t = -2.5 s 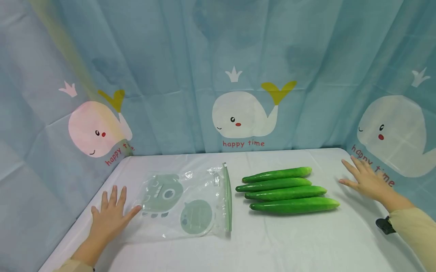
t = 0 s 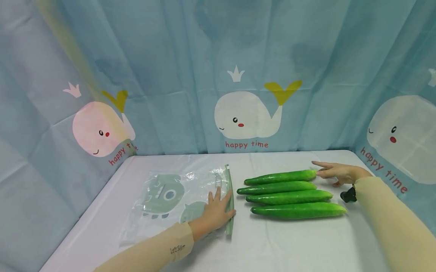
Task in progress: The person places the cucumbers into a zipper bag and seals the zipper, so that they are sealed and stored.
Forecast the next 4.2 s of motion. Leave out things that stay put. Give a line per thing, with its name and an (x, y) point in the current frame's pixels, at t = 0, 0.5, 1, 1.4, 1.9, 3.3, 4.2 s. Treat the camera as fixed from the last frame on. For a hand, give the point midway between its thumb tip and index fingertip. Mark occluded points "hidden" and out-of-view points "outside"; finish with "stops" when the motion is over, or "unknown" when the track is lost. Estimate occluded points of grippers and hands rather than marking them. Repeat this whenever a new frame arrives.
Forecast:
left hand: (230, 203) (228, 205) (219, 201) (217, 196) (213, 192) (207, 194) (207, 191)

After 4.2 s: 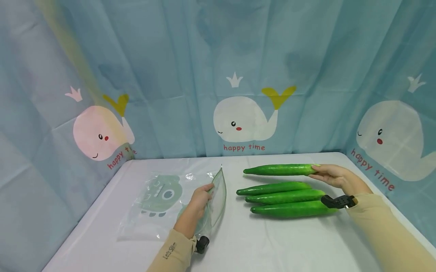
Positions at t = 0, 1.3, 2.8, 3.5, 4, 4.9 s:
clear zipper bag with green print: (175, 204) (177, 204) (181, 200) (180, 200) (183, 199) (186, 196)
green cucumber: (281, 170) (256, 174) (243, 174) (242, 174) (237, 174) (233, 174)
left hand: (208, 192) (211, 191) (213, 187) (208, 191) (213, 191) (217, 191)
right hand: (308, 167) (282, 170) (268, 172) (266, 172) (263, 172) (260, 173)

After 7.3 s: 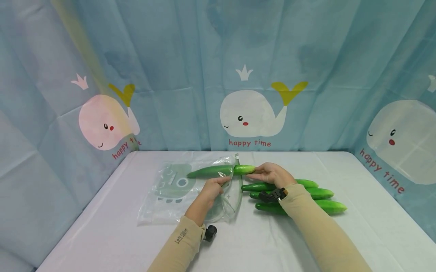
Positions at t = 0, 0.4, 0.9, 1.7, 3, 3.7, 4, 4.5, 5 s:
green cucumber: (221, 171) (218, 172) (211, 172) (202, 173) stops
green cucumber: (277, 186) (277, 186) (277, 186) (277, 186) (277, 186) (277, 186) (282, 186) (282, 186) (287, 182)
left hand: (223, 186) (223, 186) (223, 187) (223, 188) (218, 192) stops
right hand: (251, 171) (247, 171) (241, 172) (232, 175) (301, 163) (308, 182) (307, 185) (307, 186) (314, 178)

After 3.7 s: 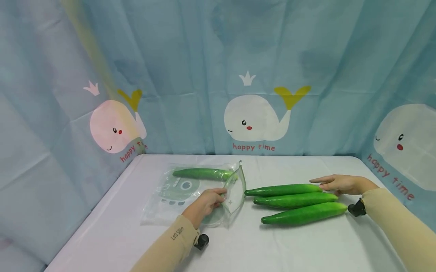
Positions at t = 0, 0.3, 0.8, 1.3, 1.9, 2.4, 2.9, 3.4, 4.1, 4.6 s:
green cucumber: (284, 190) (284, 190) (284, 190) (289, 185) (293, 182) (283, 182) (274, 183) (266, 184) (256, 184) (250, 184)
left hand: (221, 197) (222, 197) (222, 197) (222, 196) (224, 194) (223, 193) (223, 191) stops
right hand: (312, 186) (312, 189) (311, 190) (318, 182) (326, 180) (314, 181) (303, 183) (294, 183) (285, 183) (281, 183)

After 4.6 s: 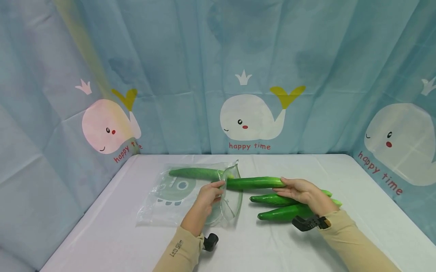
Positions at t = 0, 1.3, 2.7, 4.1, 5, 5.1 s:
green cucumber: (248, 183) (231, 182) (216, 182) (205, 180) (197, 180) (196, 180)
right hand: (277, 181) (259, 181) (243, 185) (233, 187) (226, 186) (225, 186)

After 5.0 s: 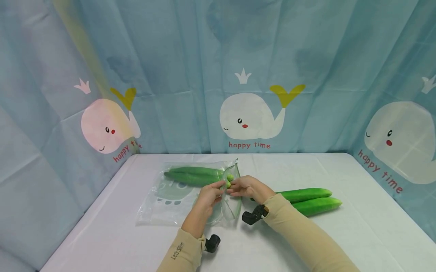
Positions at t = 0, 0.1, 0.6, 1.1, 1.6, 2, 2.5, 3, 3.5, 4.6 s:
green cucumber: (292, 196) (292, 196) (292, 196) (292, 196) (292, 196) (292, 196) (291, 196) (292, 197) (290, 196) (281, 190)
right hand: (226, 185) (225, 186) (237, 181) (260, 174) (289, 176) (309, 187) (316, 189) (317, 193) (316, 191) (309, 188)

